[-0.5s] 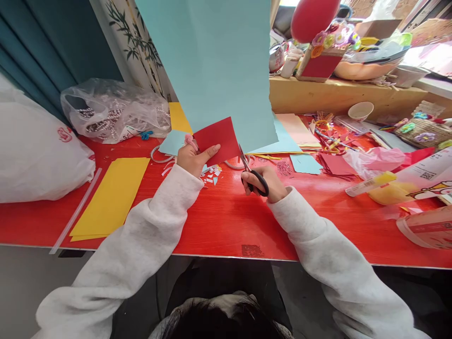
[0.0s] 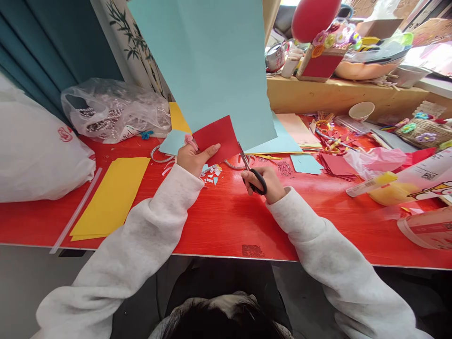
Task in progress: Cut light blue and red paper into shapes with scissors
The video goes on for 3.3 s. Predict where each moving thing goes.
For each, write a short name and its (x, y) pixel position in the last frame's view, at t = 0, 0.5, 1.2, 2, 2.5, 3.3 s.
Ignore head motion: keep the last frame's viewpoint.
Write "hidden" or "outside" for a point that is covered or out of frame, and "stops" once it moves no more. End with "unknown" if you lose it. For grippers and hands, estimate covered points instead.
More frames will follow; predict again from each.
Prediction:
large light blue paper sheet: (208, 64) (212, 69) (217, 75) (222, 88) (223, 89) (226, 98)
small red paper square: (217, 139) (218, 141) (220, 143) (222, 147) (223, 147) (225, 150)

